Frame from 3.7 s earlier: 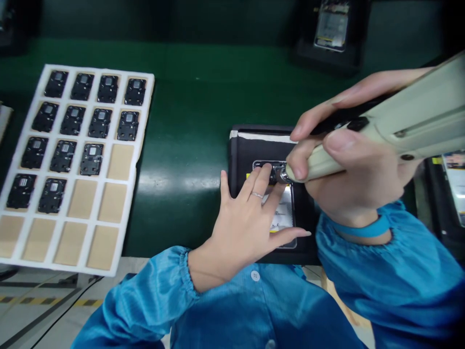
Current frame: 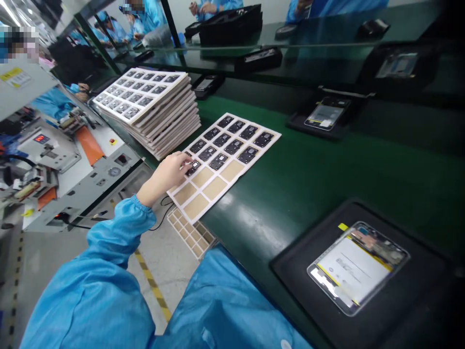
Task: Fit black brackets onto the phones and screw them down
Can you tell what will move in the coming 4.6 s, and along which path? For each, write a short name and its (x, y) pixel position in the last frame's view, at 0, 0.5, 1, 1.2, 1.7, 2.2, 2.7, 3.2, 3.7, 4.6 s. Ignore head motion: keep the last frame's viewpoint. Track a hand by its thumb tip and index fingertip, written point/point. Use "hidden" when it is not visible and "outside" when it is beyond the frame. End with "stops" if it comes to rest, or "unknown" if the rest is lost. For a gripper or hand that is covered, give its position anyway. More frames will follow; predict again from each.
black phone bracket: (193, 168) (189, 159) (313, 213) (362, 254) (389, 238) (359, 247) (361, 247) (363, 247) (368, 248) (371, 248)
left hand: (189, 165)/(193, 165) (185, 166)/(191, 158) (274, 213)/(301, 215) (312, 252)/(351, 272) (287, 247)/(310, 241) (317, 267)/(331, 257) (339, 280)/(345, 255) (347, 276)/(344, 250) (347, 277)/(347, 250) (357, 301)/(347, 258)

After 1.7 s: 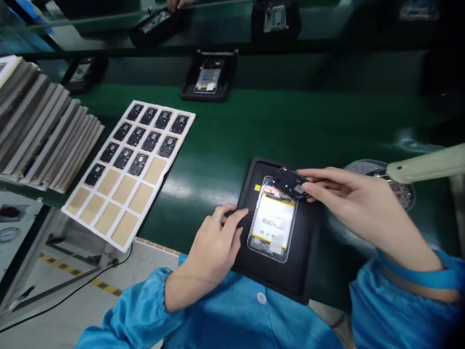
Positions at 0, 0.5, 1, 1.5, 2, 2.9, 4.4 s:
black phone bracket: (291, 182) (277, 199) (278, 198) stops
left hand: (233, 229)/(247, 213) (256, 235)/(263, 220) (274, 235)/(272, 211) (276, 231)/(269, 208) (277, 231)/(271, 207) (289, 245)/(274, 212) (263, 199)/(275, 192)
right hand: (298, 185)/(294, 177) (286, 198)/(277, 196) (289, 195)/(280, 194) (290, 195)/(284, 193) (290, 196)/(288, 197) (291, 195)/(290, 198) (289, 206)/(274, 200)

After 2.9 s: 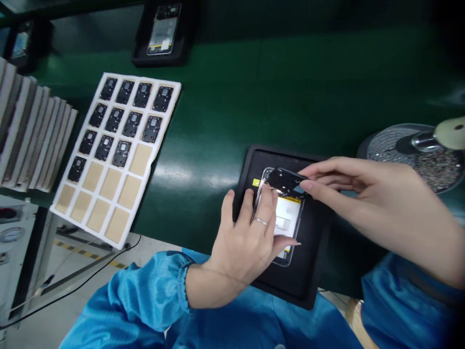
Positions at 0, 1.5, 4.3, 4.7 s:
left hand: (294, 233)/(277, 198) (264, 184)/(277, 174) (283, 225)/(294, 190) (297, 234)/(296, 191)
right hand: (298, 179)/(296, 181) (295, 191)/(277, 184) unknown

